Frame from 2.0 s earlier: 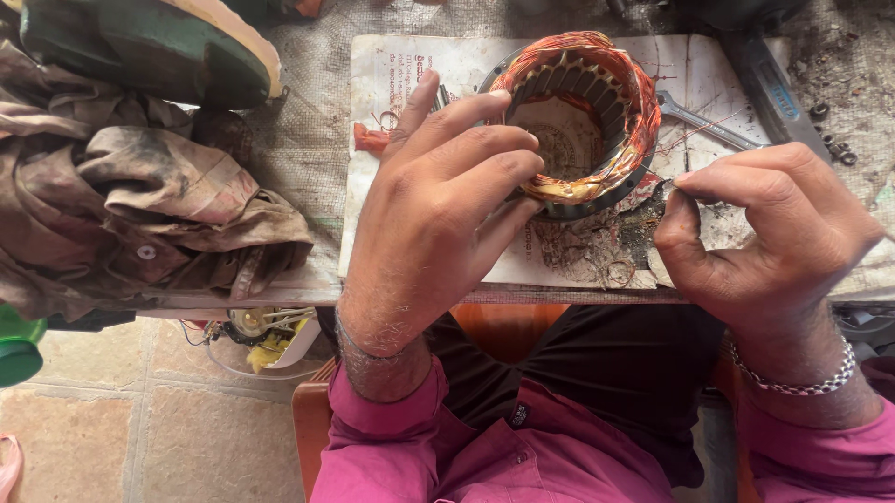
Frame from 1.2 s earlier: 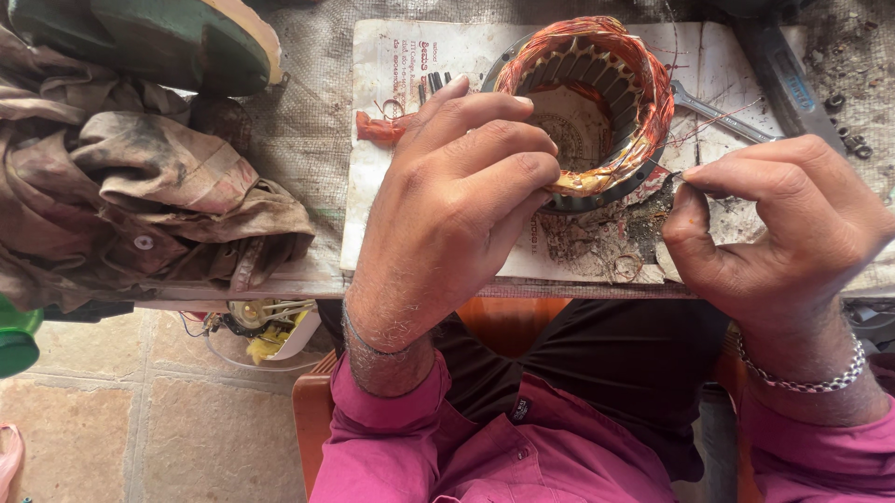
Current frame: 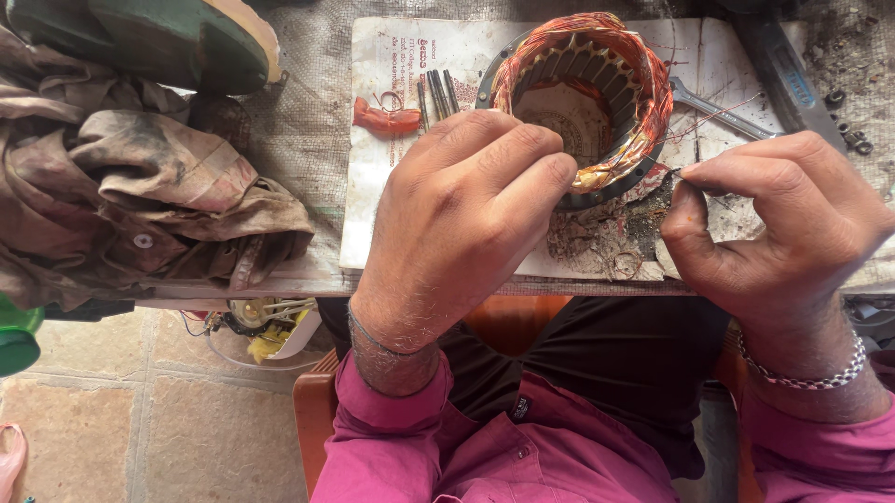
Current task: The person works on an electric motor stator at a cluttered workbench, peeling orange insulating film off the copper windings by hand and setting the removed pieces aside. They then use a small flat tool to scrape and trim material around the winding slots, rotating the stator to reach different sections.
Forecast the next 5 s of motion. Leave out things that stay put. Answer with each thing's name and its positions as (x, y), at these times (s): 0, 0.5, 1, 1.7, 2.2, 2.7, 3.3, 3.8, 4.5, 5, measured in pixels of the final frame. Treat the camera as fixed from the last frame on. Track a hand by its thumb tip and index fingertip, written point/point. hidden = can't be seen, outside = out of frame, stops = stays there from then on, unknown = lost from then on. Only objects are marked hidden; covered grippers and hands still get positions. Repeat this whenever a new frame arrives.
small flat metal blade: (667, 169) (667, 169) (667, 169) (666, 171) (665, 169) (665, 169) (667, 170) (611, 211) (602, 199) (598, 203)
left hand: (546, 197)/(560, 167) (545, 191)/(561, 158) (539, 206)/(548, 177) (548, 208)/(540, 194) (552, 201)/(565, 177) (547, 197)/(566, 160) (538, 203)/(543, 184) (555, 209)/(558, 190) (558, 214)/(551, 206) (563, 220)/(550, 204)
right hand: (694, 184)/(708, 178) (694, 183)/(708, 177) (689, 183)/(703, 180) (685, 183)/(701, 180) (685, 183)/(698, 180) (684, 183)/(697, 180) (682, 180)/(695, 180) (654, 214)/(646, 204) (630, 205)/(634, 199) (619, 204)/(624, 204)

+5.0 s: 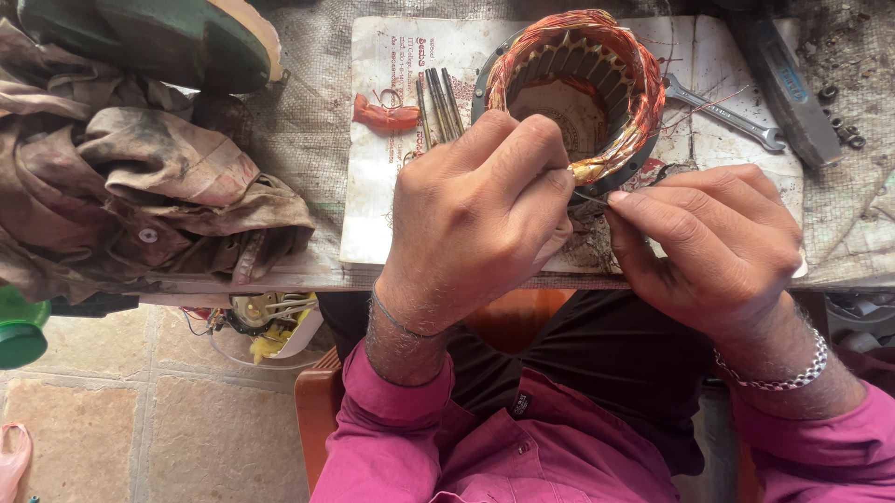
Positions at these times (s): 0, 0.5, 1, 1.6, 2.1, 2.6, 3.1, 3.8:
left hand: (559, 214)/(545, 198) (550, 214)/(560, 178) (555, 219)/(553, 186) (564, 209)/(559, 182) (549, 202)/(548, 179) (558, 205)/(554, 176) (565, 212)/(557, 174) (533, 194)/(534, 166)
right hand: (615, 200)/(620, 199) (613, 197)/(614, 193) (596, 211)/(602, 190) (597, 211)/(601, 191) (605, 210)/(610, 194) (606, 208)/(613, 192) (603, 208)/(610, 192) (597, 213)/(604, 194)

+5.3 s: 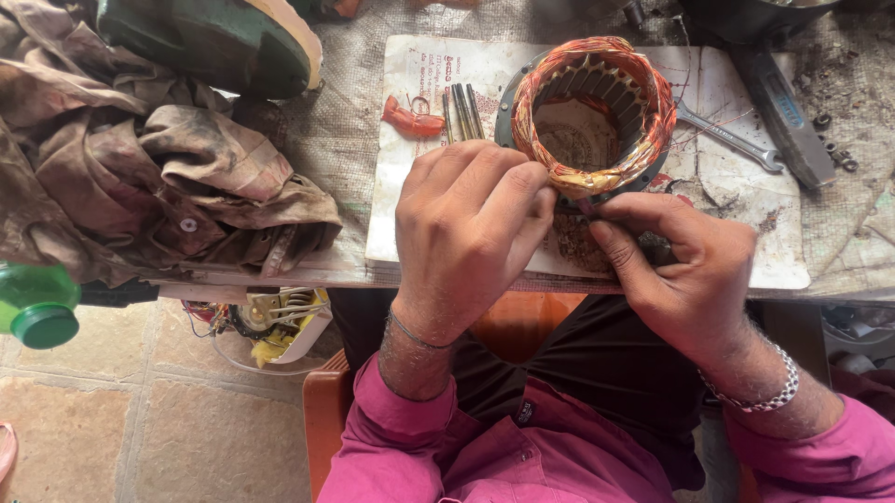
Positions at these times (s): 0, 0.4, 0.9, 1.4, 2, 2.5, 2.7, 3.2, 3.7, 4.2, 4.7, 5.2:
small flat metal blade: (587, 207) (589, 208) (588, 208) (586, 207) (605, 215) (629, 228) (635, 228) (633, 231) (636, 231) (646, 231) (681, 208) (695, 194)
yellow-orange insulating film piece: (582, 180) (582, 180) (582, 180) (582, 180) (603, 179) (607, 179) (609, 181) (613, 181) (617, 179) hidden hidden hidden
left hand: (543, 192)/(539, 173) (549, 200)/(545, 188) (561, 200)/(552, 196) (555, 193)/(559, 172) (574, 223)/(588, 183) (589, 203)/(586, 171) (592, 200)/(585, 159) (589, 198)/(590, 166) (593, 194)/(593, 174) (600, 193)/(603, 168) (632, 185)/(614, 184) (634, 192)/(620, 192)
right hand: (600, 225)/(607, 206) (602, 226)/(610, 206) (602, 225)/(610, 207) (601, 225)/(609, 207) (649, 226)/(680, 212) (632, 222)/(666, 220) (634, 220)/(670, 221) (632, 222)/(668, 223) (635, 225)/(670, 223) (645, 227)/(683, 225) (679, 213)/(714, 201) (693, 201)/(725, 189)

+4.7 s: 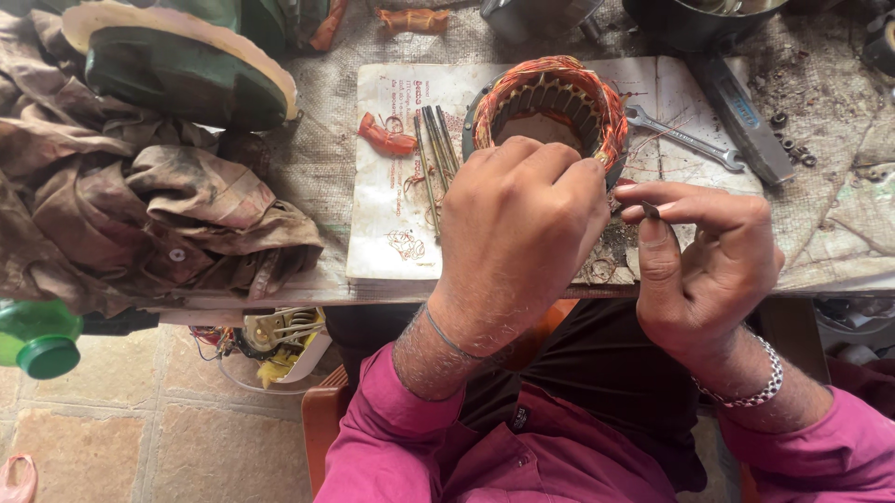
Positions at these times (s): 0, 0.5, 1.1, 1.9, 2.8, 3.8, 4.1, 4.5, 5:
small flat metal blade: (649, 211) (661, 196) (654, 187) (656, 186) (637, 191) (631, 190) (625, 189) (627, 191) (630, 196)
left hand: (599, 192)/(581, 192) (601, 198)/(587, 199) (574, 188)/(582, 163) (617, 171)/(613, 177) (584, 192)/(595, 140) (563, 172)/(553, 158) (564, 179)/(552, 172) (585, 194)/(583, 161) (578, 191)/(571, 185)
right hand: (648, 215)/(680, 202) (660, 203)/(690, 190) (652, 196)/(678, 190) (648, 196)/(668, 192) (638, 202)/(655, 199) (631, 200)/(650, 197) (628, 201)/(649, 200) (631, 202)/(651, 201) (635, 205)/(654, 194)

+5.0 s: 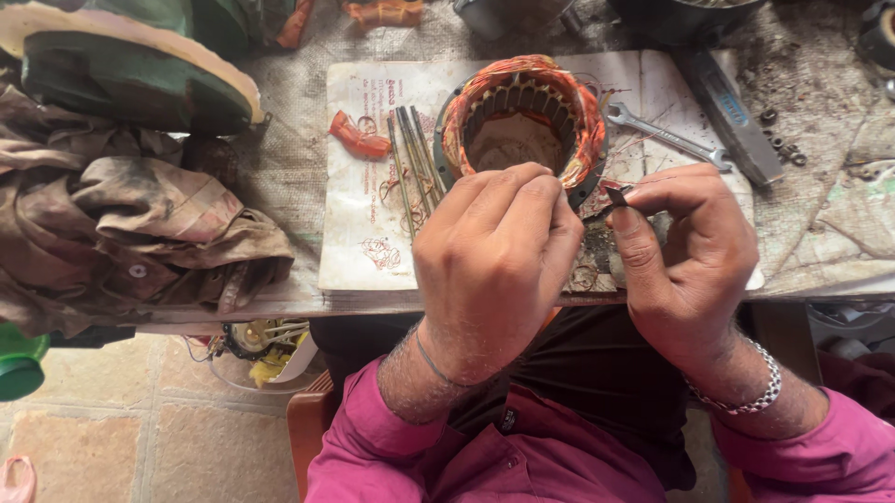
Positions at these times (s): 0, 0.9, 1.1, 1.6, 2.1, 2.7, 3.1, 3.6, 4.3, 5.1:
small flat metal blade: (615, 197) (592, 206) (587, 206) (582, 203) (579, 200) (583, 201) (584, 190) (563, 175) (605, 161) (573, 187)
yellow-orange insulating film piece: hidden (527, 201) hidden hidden hidden (552, 191) (562, 185) (557, 182) (542, 172) (503, 177)
left hand: (559, 196)/(551, 190) (492, 184)/(490, 151) (560, 213)/(553, 184) (560, 213)/(554, 180) (537, 207)/(546, 173) (539, 209)/(541, 166) (553, 181)/(543, 173) (553, 184)/(548, 170) (537, 183)/(529, 173) (493, 165)/(491, 177)
right hand: (620, 206)/(640, 195) (608, 217)/(628, 212) (602, 219)/(619, 211) (596, 216)/(611, 204) (595, 214)/(606, 203) (596, 214)/(610, 203) (593, 208)/(609, 191) (573, 201)/(583, 168) (613, 202)/(623, 155) (595, 222)/(602, 185)

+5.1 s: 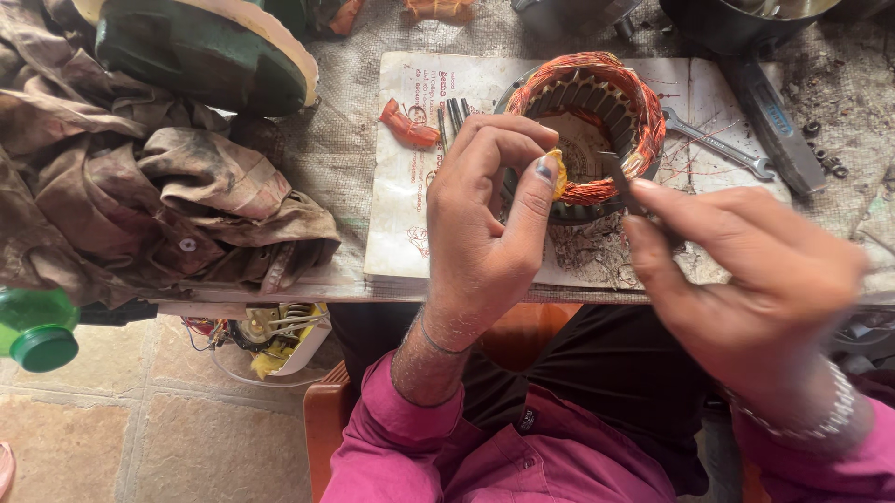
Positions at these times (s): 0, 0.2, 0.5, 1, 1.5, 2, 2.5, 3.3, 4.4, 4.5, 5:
small flat metal blade: (622, 186) (639, 156) (640, 159) (642, 158) (648, 158) (699, 161) (742, 174) (723, 164) (721, 160) (723, 161) (732, 160)
yellow-orange insulating film piece: (557, 172) (549, 172) (526, 165) (514, 161) (468, 149) (401, 162) (401, 179) stops
left hand: (544, 160)/(540, 172) (536, 162)/(535, 173) (507, 151)/(516, 160) (478, 142)/(484, 144) (438, 134)/(432, 124) (375, 145)/(380, 103) (606, 190)/(629, 150) (581, 172)/(590, 161) (614, 127)/(607, 125) (600, 127)/(600, 122) (599, 163)/(619, 96)
right hand: (641, 222)/(654, 184) (631, 195)/(623, 172) (639, 193)/(617, 176) (638, 193)/(616, 174) (639, 192)/(621, 176) (655, 203)/(657, 179) (682, 210)/(693, 186) (670, 205)/(677, 185) (668, 197)/(674, 178) (666, 197)/(674, 182) (675, 202)/(684, 181)

